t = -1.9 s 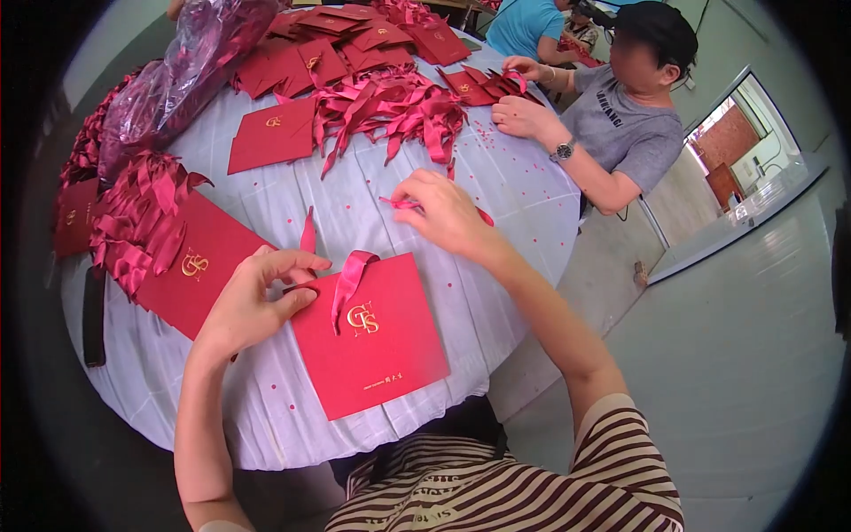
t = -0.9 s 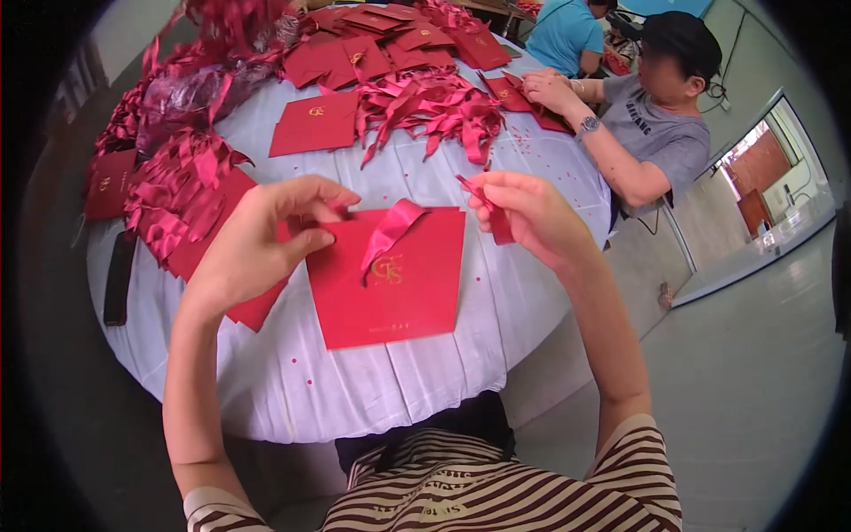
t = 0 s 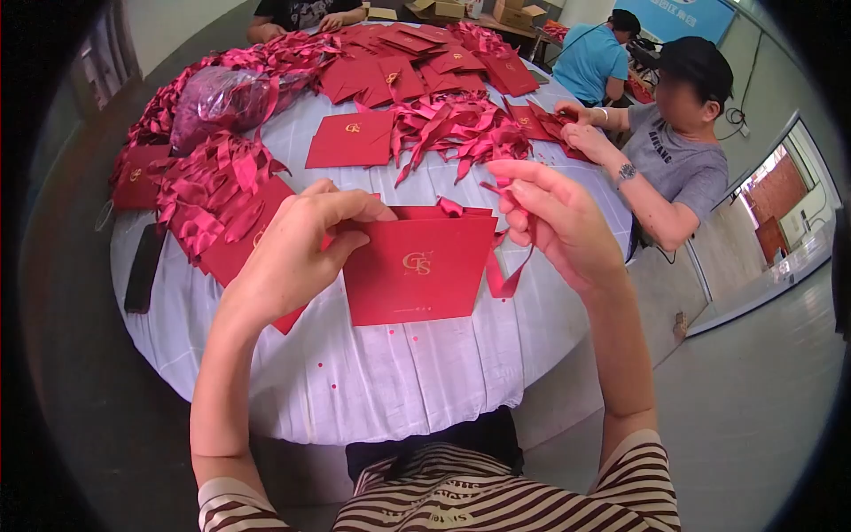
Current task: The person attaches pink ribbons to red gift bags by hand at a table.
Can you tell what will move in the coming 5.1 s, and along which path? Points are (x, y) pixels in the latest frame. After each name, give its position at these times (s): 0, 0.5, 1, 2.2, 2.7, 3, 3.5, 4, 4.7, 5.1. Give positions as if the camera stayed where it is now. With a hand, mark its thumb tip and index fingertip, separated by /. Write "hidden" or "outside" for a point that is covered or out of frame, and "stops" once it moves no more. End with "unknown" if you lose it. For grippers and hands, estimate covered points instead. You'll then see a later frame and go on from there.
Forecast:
red gift bag: (416, 269) (407, 286) (396, 293) (447, 250) (420, 304) (442, 314) (448, 313) (457, 319) (458, 335) (440, 328)
pink satin ribbon: (505, 273) (460, 256) (439, 265) (439, 302) (447, 272) (474, 316) (467, 320) (456, 301) (446, 312) (455, 297)
left hand: (354, 238)/(380, 217) (366, 240)/(387, 224) (369, 248)/(386, 227) (391, 278)/(416, 250) (391, 273)/(415, 243) (389, 278)/(403, 244) (395, 284)/(403, 261) (410, 294)/(427, 262) (424, 305)/(431, 281) (407, 278)/(404, 265)
right hand: (511, 194)/(484, 175) (428, 246)/(423, 237) (410, 252)/(413, 248) (417, 280)/(429, 286) (424, 270)/(438, 241) (424, 269)/(439, 265) (416, 264)/(426, 271) (397, 204)/(397, 213) (383, 179)/(382, 185) (431, 228)/(436, 229)

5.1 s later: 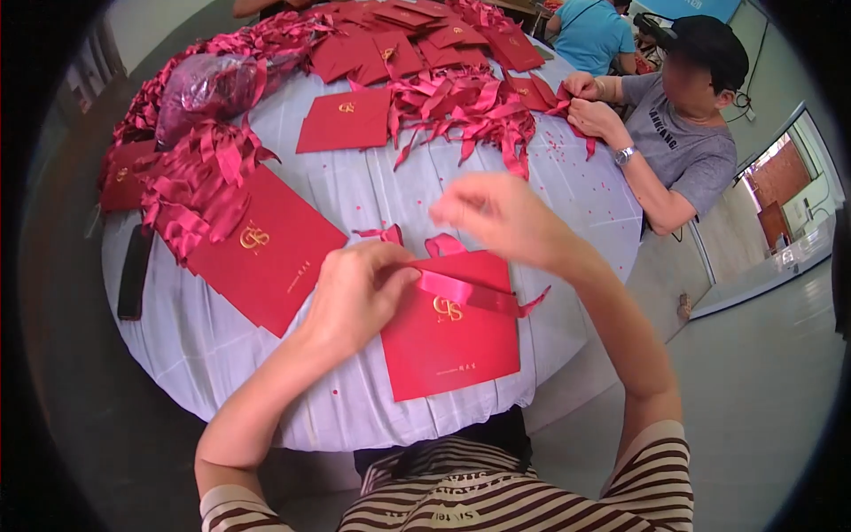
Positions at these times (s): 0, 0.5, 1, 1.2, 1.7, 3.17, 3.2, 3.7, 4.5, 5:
red gift bag: (449, 327) (448, 327) (449, 323) (449, 325) (480, 275) (507, 284) (507, 285) (523, 277) (529, 280) (519, 277)
pink satin ribbon: (465, 293) (475, 295) (492, 281) (497, 283) (537, 300) (505, 332) (506, 333) (534, 332) (538, 329) (503, 299)
left hand: (413, 273)/(409, 258) (406, 273)/(402, 260) (409, 262)/(410, 240) (434, 257)/(441, 245) (469, 218)/(468, 212) (513, 240)/(532, 215) (512, 241)/(533, 215) (510, 251)/(533, 214) (510, 253)/(529, 210) (507, 247)/(519, 227)
right hand: (438, 218)/(444, 219) (531, 324)/(541, 315) (561, 296)/(557, 283) (567, 292)/(564, 277) (638, 303)/(636, 276) (537, 244)/(535, 264) (536, 241)/(535, 261) (568, 234)/(574, 227) (539, 243)/(570, 231) (514, 228)/(507, 227)

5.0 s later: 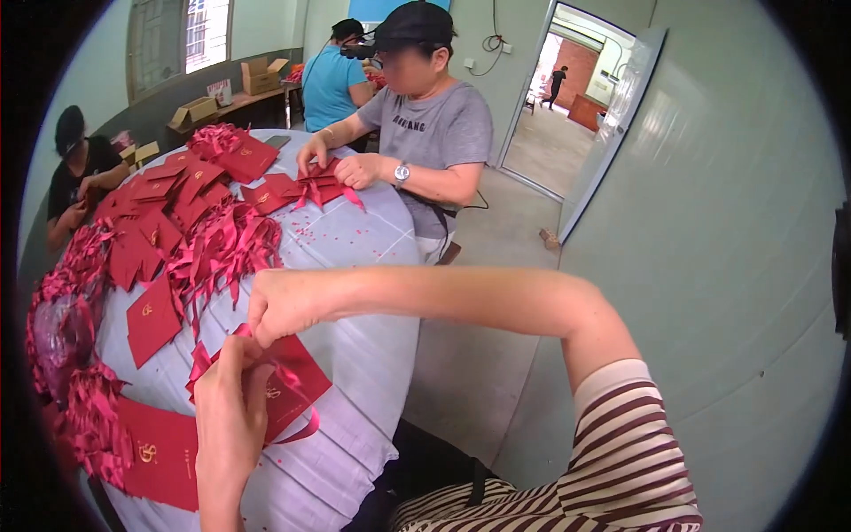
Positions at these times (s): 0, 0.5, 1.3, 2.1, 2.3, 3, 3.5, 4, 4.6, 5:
pink satin ribbon: (303, 399) (289, 385) (249, 307) (239, 332) (224, 331) (242, 299) stops
right hand: (269, 345)/(268, 346) (227, 301)/(231, 311) (255, 330)/(235, 326) (248, 343)/(251, 353) (237, 337)/(236, 348) (226, 269)/(218, 285) (228, 246)/(225, 243) (228, 257)/(229, 220) (237, 250)/(238, 237) (243, 239)/(244, 232)

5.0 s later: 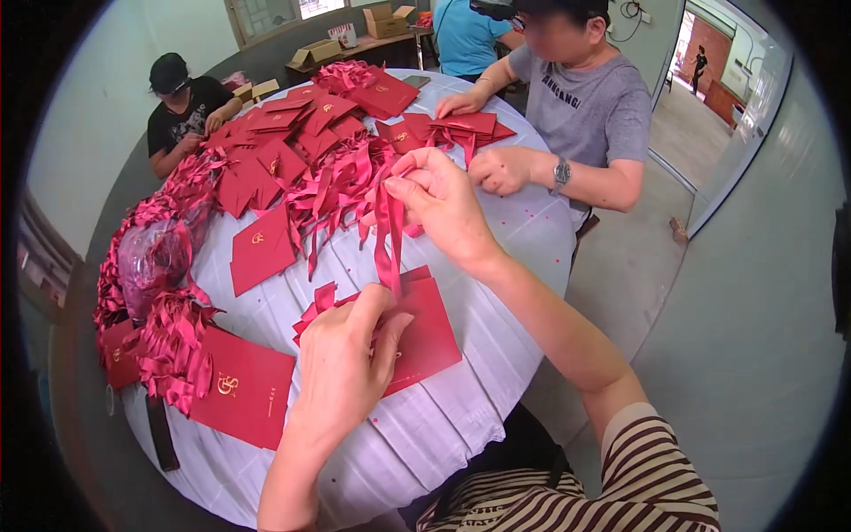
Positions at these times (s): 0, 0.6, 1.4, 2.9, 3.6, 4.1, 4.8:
red gift bag: (418, 332) (421, 340) (426, 392) (424, 391) (429, 393) stops
pink satin ribbon: (388, 239) (399, 256) (406, 296) (372, 347) (362, 347) (355, 347) (375, 347)
left hand: (402, 317)/(385, 312) (408, 313)/(390, 311) (403, 350)/(392, 322) (479, 416)/(469, 363) (482, 420)/(466, 366) (484, 425)/(475, 369) unknown
right hand: (392, 177)/(393, 168) (396, 213)/(364, 215) (408, 245)/(415, 216) (381, 342)/(368, 333) (367, 369)/(373, 360) (342, 350)/(345, 344) (358, 303)/(364, 296)

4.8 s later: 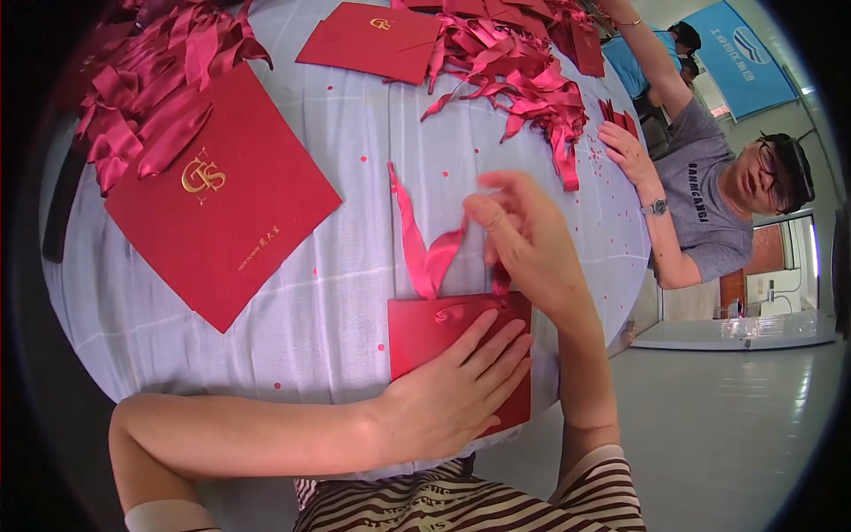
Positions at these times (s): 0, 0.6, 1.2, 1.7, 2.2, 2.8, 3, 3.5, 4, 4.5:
red gift bag: (452, 353) (449, 353) (446, 362) (440, 357) (439, 365) (440, 359) (445, 357) (447, 356) stops
pink satin ribbon: (441, 259) (426, 254) (460, 313) (460, 316) (454, 319) (451, 320) (455, 321) (421, 268) (410, 255) (415, 254)
right hand: (474, 201)/(473, 195) (422, 251)/(432, 253) (486, 310)/(483, 290) (477, 318)/(485, 308) (456, 314)/(471, 305) (468, 310)/(470, 302) (439, 265)/(442, 263) (422, 253)/(427, 254) (401, 214)/(414, 217) (408, 194)/(431, 186)

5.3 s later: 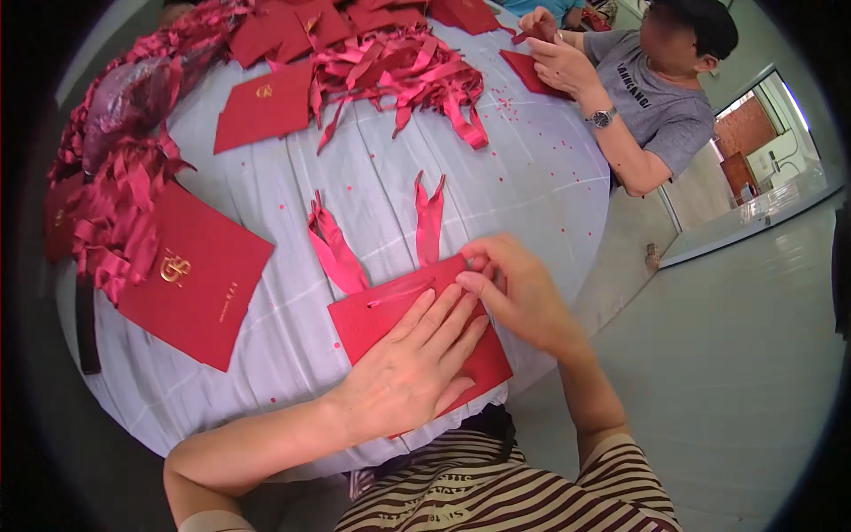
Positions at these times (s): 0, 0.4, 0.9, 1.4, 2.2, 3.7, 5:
red gift bag: (418, 339) (450, 333) (448, 330) (407, 324) hidden (400, 336) (403, 338)
pink satin ribbon: (402, 294) (402, 294) (402, 294) (428, 227) (428, 219) (334, 253) (334, 239)
left hand: (468, 381)/(482, 320) (474, 388)/(503, 337) (280, 282)/(350, 280) (334, 314)/(317, 262) unknown
right hand: (466, 271)/(469, 256) (489, 252)/(495, 229) (334, 333)/(332, 307) (454, 227)/(441, 192) (450, 149)/(446, 140) (315, 259)/(317, 233) (312, 204)/(310, 203)

